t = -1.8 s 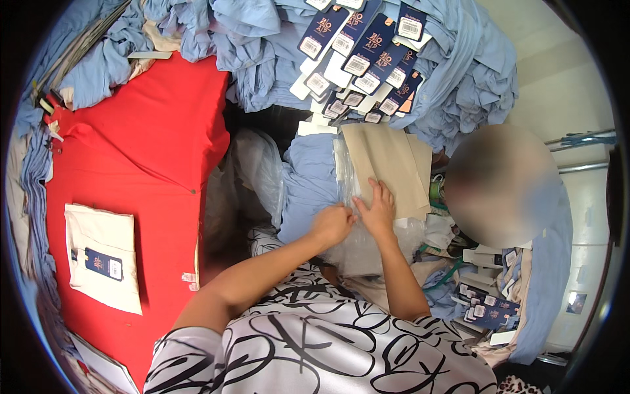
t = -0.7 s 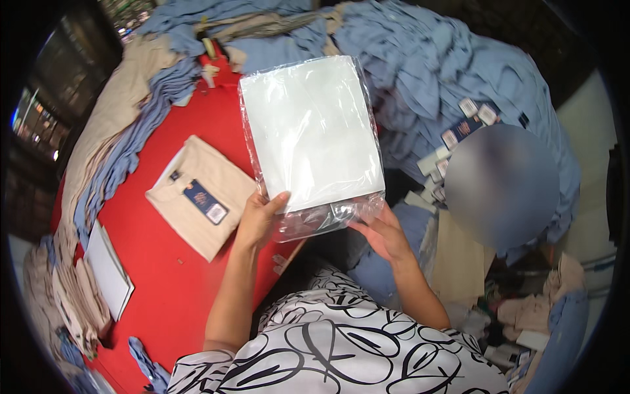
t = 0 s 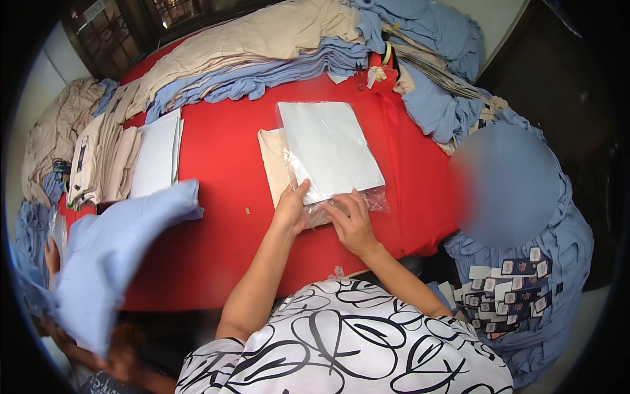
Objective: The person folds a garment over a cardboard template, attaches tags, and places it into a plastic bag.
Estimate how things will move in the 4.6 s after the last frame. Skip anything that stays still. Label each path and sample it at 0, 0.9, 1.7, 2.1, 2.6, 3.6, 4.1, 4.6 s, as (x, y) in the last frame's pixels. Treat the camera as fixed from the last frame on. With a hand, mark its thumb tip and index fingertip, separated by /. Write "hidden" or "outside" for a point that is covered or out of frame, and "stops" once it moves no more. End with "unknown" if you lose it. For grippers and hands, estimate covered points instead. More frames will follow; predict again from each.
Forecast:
clear plastic bag: (332, 160) (400, 144) (377, 150) (393, 158) (406, 166) (430, 91) (307, 197) (330, 211)
cardboard template sheet: (331, 151) (389, 142) (350, 138) (371, 144) (400, 160) (426, 175) (413, 197) (413, 197)
left hand: (306, 180)/(312, 175) (328, 110)/(321, 101) (311, 79)/(300, 87) (356, 80)/(348, 77) (407, 105)/(386, 97) (424, 15)/(423, 4) (211, 258)/(164, 224) (304, 158)/(306, 145)
right hand: (332, 215)/(327, 203) (435, 142)/(414, 125) (458, 183)/(455, 184) (458, 204)/(458, 197) (436, 211)/(436, 206) (448, 181)/(450, 171) (385, 149)/(366, 115) (399, 179)/(362, 137)

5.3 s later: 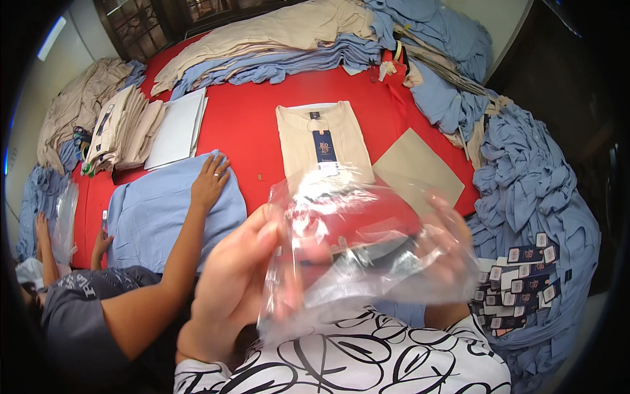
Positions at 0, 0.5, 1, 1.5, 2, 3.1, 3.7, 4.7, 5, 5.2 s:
clear plastic bag: (364, 251) (334, 235) (323, 230) (325, 218) (335, 212) (327, 174) (311, 144) (306, 131) (305, 131) (304, 141)
folded beige shirt with tag: (322, 146) (322, 146) (322, 146) (322, 146) (322, 146) (323, 152) (308, 151) (307, 132) (297, 132) (296, 132)
left hand: (263, 217)/(279, 216) (279, 193)/(282, 191) (274, 190)/(277, 195) (288, 169)/(287, 166) (282, 168)/(282, 164) (283, 128)/(280, 130) (307, 72)/(300, 72) (354, 174)/(356, 150) (361, 180)/(362, 172) (366, 174)/(366, 161)
right hand: (447, 208)/(437, 204) (379, 172)/(376, 168) (363, 184)/(360, 183) (374, 180)/(372, 178) (368, 154)/(368, 151) (354, 120)/(356, 119) (367, 105)/(364, 109) (352, 159)/(345, 156) (326, 158)/(322, 156) (326, 161)/(326, 155)

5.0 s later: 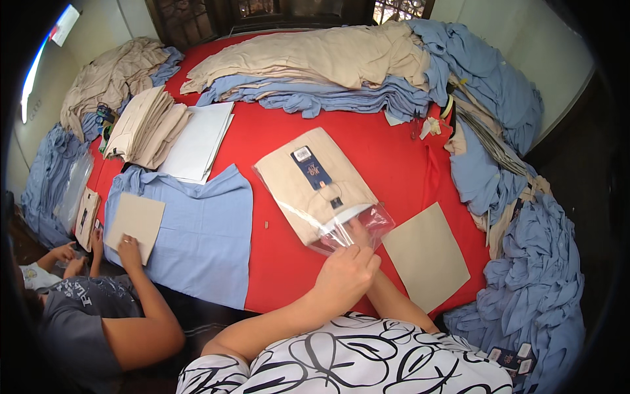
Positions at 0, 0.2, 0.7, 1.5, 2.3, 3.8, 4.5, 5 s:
clear plastic bag: (322, 194) (321, 195) (327, 199) (339, 186) (339, 201) (341, 190) (337, 183) (346, 203)
folded beige shirt with tag: (316, 185) (315, 182) (316, 185) (337, 176) (335, 177) (338, 180) (337, 183) (346, 203)
left hand: (364, 269)/(367, 261) (370, 267)/(374, 253) (334, 214)/(339, 198) (318, 234)/(327, 220) (315, 254)/(325, 228) (324, 242)/(333, 235) (302, 195)/(296, 201) (343, 179)/(343, 165)
right hand: (338, 222)/(336, 218) (338, 223)/(341, 214) (349, 218)/(346, 210) (352, 245)/(334, 238) (339, 183)/(351, 157) (399, 226)/(396, 218) (380, 183)/(384, 185) (346, 214)/(365, 181)

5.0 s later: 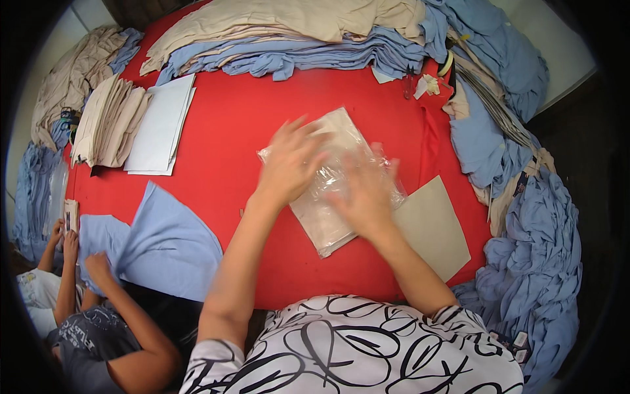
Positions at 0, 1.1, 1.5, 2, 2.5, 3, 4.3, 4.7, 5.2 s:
clear plastic bag: (330, 182) (330, 179) (337, 172) (344, 172) (344, 171) (345, 170) (244, 151) (150, 83) (131, 53)
folded beige shirt with tag: (330, 182) (328, 179) (336, 172) (342, 172) (344, 171) (345, 170) (244, 151) (150, 83) (131, 53)
left hand: (324, 155)/(323, 137) (324, 231)/(323, 203) (332, 211)/(333, 187) (339, 194)/(338, 171) (350, 199)/(352, 173) (358, 204)/(350, 171) (218, 169)/(208, 155) (150, 110)/(130, 100) (128, 57)/(115, 71)
right hand: (331, 195)/(351, 155) (336, 217)/(332, 197) (345, 202)/(343, 182) (346, 194)/(345, 173) (374, 175)/(377, 162) (384, 163)/(395, 152) (322, 190)/(320, 155) (246, 108)/(251, 87) (260, 133)/(257, 129)

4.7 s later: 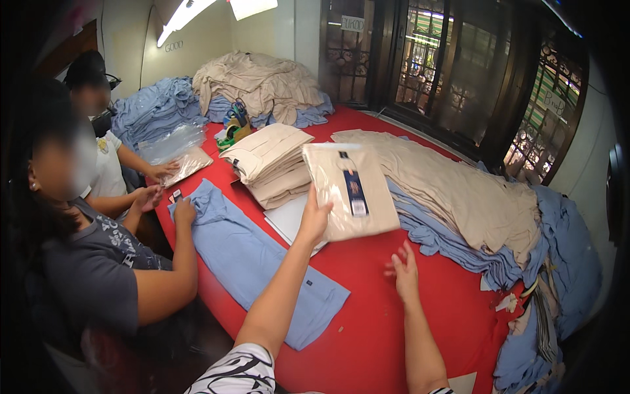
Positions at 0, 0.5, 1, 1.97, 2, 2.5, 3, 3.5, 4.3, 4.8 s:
clear plastic bag: (351, 191) (329, 132) (330, 149) stops
cardboard template sheet: (461, 384) (461, 384) (461, 384) outside outside outside hidden hidden hidden hidden
folded beige shirt with tag: (351, 191) (329, 132) (330, 149) stops
loose beige shirt: (448, 187) (448, 187) (448, 187) (448, 187) (448, 187) (455, 188) (442, 166) (434, 254) (348, 332) (360, 326)
left hand: (331, 205)/(319, 180) (324, 131)/(306, 129) (379, 241)/(378, 236) (457, 258)/(469, 238) (457, 252)/(470, 232) (458, 219)/(454, 215) (457, 192)/(450, 178) (450, 343)/(446, 341) (378, 296)/(372, 290) (351, 332)/(351, 329)
right hand: (393, 260)/(404, 245) (388, 282)/(386, 278) (395, 282)/(392, 278) outside outside unknown

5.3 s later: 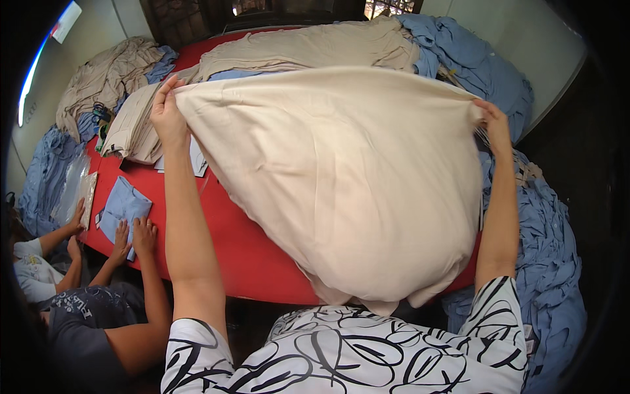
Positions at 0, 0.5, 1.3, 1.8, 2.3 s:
loose beige shirt: (349, 177) (335, 184) (349, 216) (352, 201) (366, 214)
left hand: (185, 91)/(188, 80) (318, 260)/(304, 260) (243, 159)/(237, 155) (281, 106)/(269, 100) (309, 163)/(300, 145)
right hand: (486, 118)/(479, 111) (439, 212)/(454, 202) (410, 179)/(410, 173) (424, 158)/(425, 144) (441, 187)/(448, 178)

